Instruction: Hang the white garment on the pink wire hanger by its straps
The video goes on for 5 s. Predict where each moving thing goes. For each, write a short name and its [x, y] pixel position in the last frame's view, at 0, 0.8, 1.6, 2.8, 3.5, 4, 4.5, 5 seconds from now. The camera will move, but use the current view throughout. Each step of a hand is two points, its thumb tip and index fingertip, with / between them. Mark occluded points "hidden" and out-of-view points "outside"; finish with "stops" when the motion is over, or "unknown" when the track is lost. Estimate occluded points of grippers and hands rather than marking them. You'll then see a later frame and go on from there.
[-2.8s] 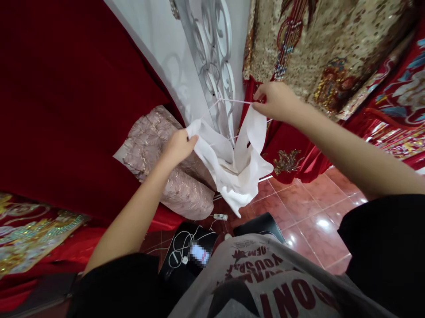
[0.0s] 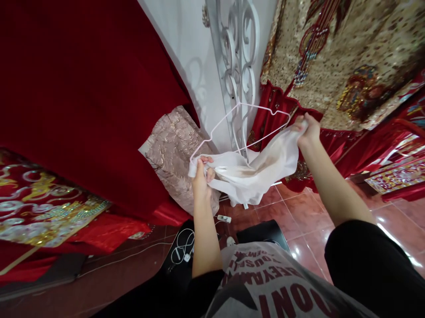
white sheer strapped garment: [249, 177] [241, 189] [239, 184] [258, 172] [249, 176] [243, 181] [234, 184] [250, 184]
left hand: [202, 154]/[206, 162] [197, 158]/[201, 158] [218, 140]/[219, 141] [211, 140]/[207, 141] [211, 143]/[206, 135] [207, 144]/[212, 138] [197, 151]/[189, 154] [222, 150]/[224, 152]

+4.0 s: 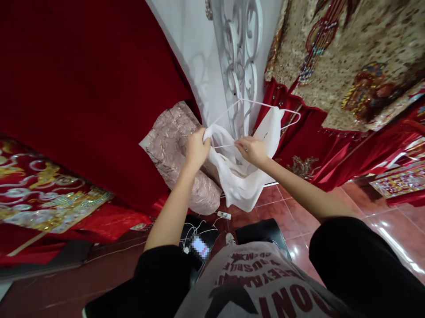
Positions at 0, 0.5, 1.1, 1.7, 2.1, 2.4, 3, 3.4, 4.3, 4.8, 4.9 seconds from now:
white sheer strapped garment: [242, 178] [233, 180] [248, 181] [254, 180] [259, 181] [252, 184] [244, 186] [236, 192] [228, 178] [238, 177] [238, 176]
pink wire hanger: [244, 122] [240, 124] [237, 124] [235, 125] [244, 123] stops
left hand: [207, 139]/[212, 134] [197, 146]/[189, 149] [222, 146]/[224, 149] [214, 144]/[217, 147] [223, 145]/[224, 151] [221, 142]/[220, 150] [223, 174]/[218, 159] [192, 173]/[192, 172] [191, 142]/[197, 131] [216, 132]/[216, 132] [216, 134]/[214, 133]
right hand: [235, 144]/[234, 146] [234, 148]/[232, 151] [256, 136]/[260, 124] unknown

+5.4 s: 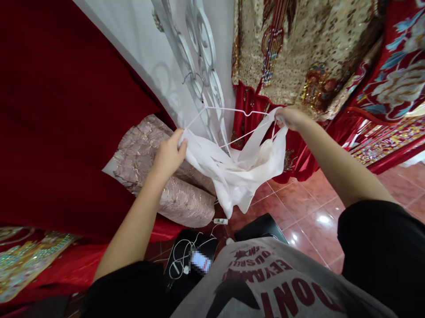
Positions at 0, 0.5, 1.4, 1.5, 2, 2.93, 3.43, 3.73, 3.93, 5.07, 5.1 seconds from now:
white sheer strapped garment: [239, 170] [238, 173] [228, 179] [229, 178] [228, 178] [229, 187] [232, 182] [243, 183] [236, 190] [219, 188] [218, 189]
left hand: [185, 142]/[187, 135] [192, 145]/[192, 137] [209, 166]/[201, 166] [212, 166]/[206, 164] [171, 148]/[185, 144] [170, 166]/[181, 171] [167, 164]/[177, 172] [178, 164]/[184, 169] [179, 162]/[185, 167] unknown
right hand: [270, 117]/[272, 116] [243, 101]/[252, 109] [219, 152]/[221, 156] [220, 152]/[222, 156] [218, 152]/[221, 156] [245, 126]/[248, 127] [262, 100]/[274, 110] [297, 114]/[298, 129] [275, 139]/[268, 140] [224, 151]/[225, 156] [224, 151]/[225, 156]

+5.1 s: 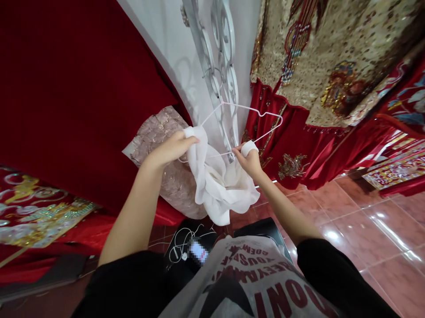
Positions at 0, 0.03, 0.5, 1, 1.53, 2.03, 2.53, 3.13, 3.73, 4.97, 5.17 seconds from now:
white sheer strapped garment: [223, 184] [222, 184] [233, 181] [244, 169] [246, 170] [232, 172] [234, 177] [233, 179] [226, 172] [233, 178] [234, 174]
right hand: [232, 148]/[233, 154] [232, 148]/[233, 154] [258, 145]/[261, 147] [269, 108]/[272, 112] [253, 111]/[267, 108] [251, 129]/[256, 131] [224, 147]/[221, 145] [227, 146]/[229, 149] [228, 147]/[230, 149] [270, 104]/[270, 110] [267, 105]/[274, 119]

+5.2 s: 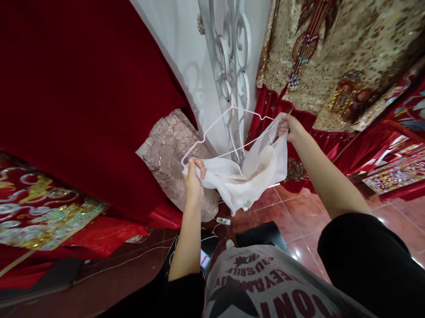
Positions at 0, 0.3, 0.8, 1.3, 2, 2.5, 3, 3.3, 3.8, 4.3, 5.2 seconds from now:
white sheer strapped garment: [244, 177] [239, 182] [227, 188] [231, 187] [235, 186] [239, 180] [253, 168] [251, 170] [242, 174] [231, 177] [243, 179]
pink wire hanger: [234, 131] [234, 130] [236, 132] [240, 132] [239, 131] [240, 129] [242, 127] [241, 127] [239, 128] [235, 129] [230, 134]
left hand: [191, 154]/[200, 169] [193, 151]/[201, 165] [182, 168]/[185, 165] [216, 144]/[214, 142] [210, 158]/[209, 157] [212, 138]/[213, 148] [213, 138]/[212, 148] [221, 139]/[217, 147] [209, 134]/[219, 140] [169, 145]/[178, 141] [212, 155]/[215, 163]
right hand: [276, 110]/[283, 123] [262, 141]/[261, 148] [240, 146]/[241, 151] [245, 148]/[246, 153] [244, 149]/[245, 154] [265, 138]/[265, 143] [280, 109]/[282, 109] [271, 113]/[278, 112] [235, 151]/[236, 153] [232, 152]/[232, 155] [260, 136]/[262, 132]

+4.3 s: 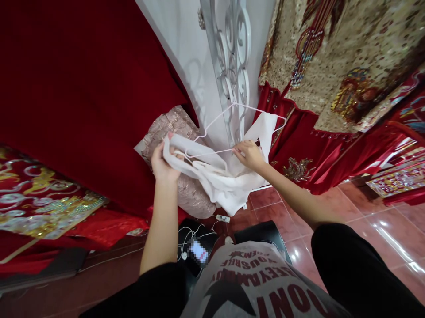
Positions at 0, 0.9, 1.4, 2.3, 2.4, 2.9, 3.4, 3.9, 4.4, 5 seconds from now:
white sheer strapped garment: [229, 175] [241, 178] [239, 181] [254, 180] [248, 181] [234, 189] [228, 187] [229, 187] [252, 173] [251, 171]
left hand: [167, 142]/[176, 138] [209, 153]/[213, 161] [207, 153]/[213, 160] [213, 146]/[221, 155] [215, 145]/[222, 153] [202, 176]/[201, 180] [184, 146]/[186, 147] [209, 142]/[207, 147] [206, 139]/[205, 144] [211, 139]/[212, 142]
right hand: [231, 150]/[231, 153] [259, 134]/[262, 130] unknown

